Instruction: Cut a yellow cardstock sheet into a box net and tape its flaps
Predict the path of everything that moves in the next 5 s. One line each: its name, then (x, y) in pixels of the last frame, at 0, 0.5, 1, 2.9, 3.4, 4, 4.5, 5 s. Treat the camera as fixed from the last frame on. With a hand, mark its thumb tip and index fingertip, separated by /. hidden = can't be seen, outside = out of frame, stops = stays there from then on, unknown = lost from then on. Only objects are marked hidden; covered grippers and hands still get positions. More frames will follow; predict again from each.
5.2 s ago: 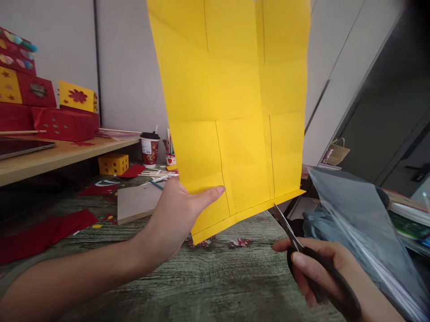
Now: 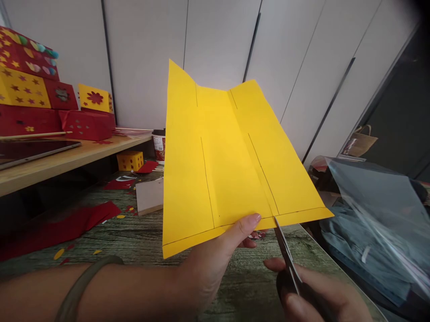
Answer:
yellow cardstock sheet: (227, 150) (228, 148) (234, 145) (269, 142) (257, 155) (260, 125) (231, 131) (230, 143)
black-handled scissors: hidden hidden (341, 249) hidden (319, 231) (312, 182) (296, 161) (294, 167)
left hand: (259, 215)/(255, 222) (258, 216)/(257, 221) (252, 202)/(251, 193) (247, 203)/(250, 184) (253, 218)/(254, 194) (223, 178)/(228, 173) (215, 190)/(227, 167) (225, 180)/(230, 170)

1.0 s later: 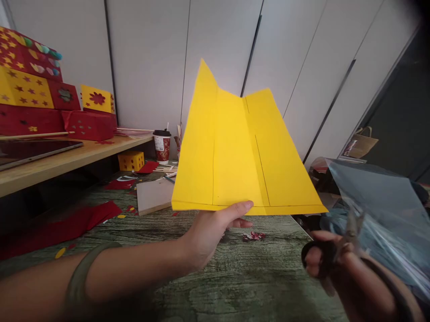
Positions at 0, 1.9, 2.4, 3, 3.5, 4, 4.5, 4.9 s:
yellow cardstock sheet: (235, 147) (269, 143) (258, 157) (261, 126) (231, 132) (231, 144) (218, 127) (225, 121)
black-handled scissors: (341, 250) hidden (319, 232) (312, 183) (297, 162) (294, 168) (246, 212) (249, 209)
left hand: (252, 203)/(252, 194) (247, 204)/(250, 185) (254, 218)/(254, 196) (224, 179)/(229, 174) (216, 190)/(227, 168) (225, 181)/(230, 171) (218, 170)/(222, 156) (222, 172)/(225, 159)

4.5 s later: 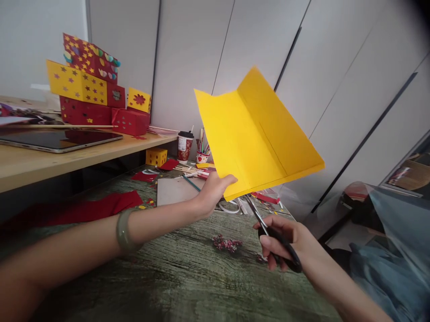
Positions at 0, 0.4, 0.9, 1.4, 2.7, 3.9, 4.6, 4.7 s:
yellow cardstock sheet: (247, 136) (256, 130) (261, 130) (263, 123) (267, 122) (269, 123) (275, 122) (276, 121)
black-handled scissors: (267, 231) (271, 228) (275, 228) (278, 229) stops
left hand: (241, 180)/(246, 165) (245, 182)/(248, 169) (248, 176)/(250, 168) (248, 174)/(248, 161) (250, 176)/(252, 164) (250, 176)/(253, 162) stops
right hand: (254, 241)/(258, 231) (262, 226)/(263, 236) (264, 227)/(263, 229) (264, 230)/(267, 229) stops

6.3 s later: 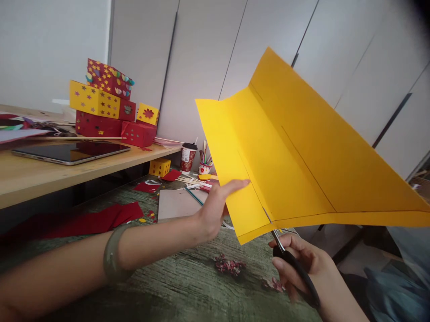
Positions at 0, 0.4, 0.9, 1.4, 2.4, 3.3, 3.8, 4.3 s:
yellow cardstock sheet: (275, 148) (277, 149) (279, 151) (279, 151) (282, 157) (285, 162) (286, 162) (291, 163)
black-handled scissors: (284, 253) (285, 258) (287, 256) (287, 256) (287, 255) (291, 259) (293, 261) (299, 267)
left hand: (249, 182)/(254, 178) (248, 173)/(245, 164) (250, 175)/(246, 164) (250, 174)/(246, 165) (251, 178)/(250, 164) (255, 182)/(254, 171) (256, 182)/(255, 168) (258, 185)/(258, 170)
right hand: (265, 260)/(273, 251) (269, 260)/(272, 257) (272, 257)/(281, 283) (269, 260)/(282, 278) (267, 257)/(282, 290) (269, 252)/(278, 287) (266, 257)/(280, 279) (273, 258)/(278, 279)

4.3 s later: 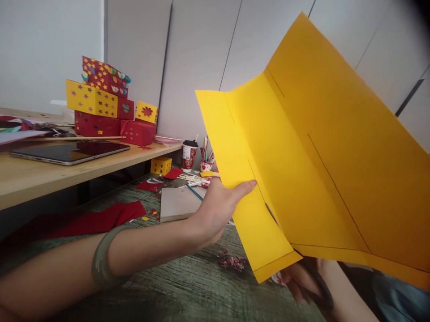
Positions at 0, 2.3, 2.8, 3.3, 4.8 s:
yellow cardstock sheet: (294, 156) (300, 160) (297, 161) (272, 158) (289, 160)
black-handled scissors: (304, 262) hidden hidden (322, 247) (295, 250)
left hand: (259, 180)/(260, 164) (265, 186)/(257, 166) (260, 180)/(258, 165) (243, 168)/(242, 161) (256, 178)/(255, 165)

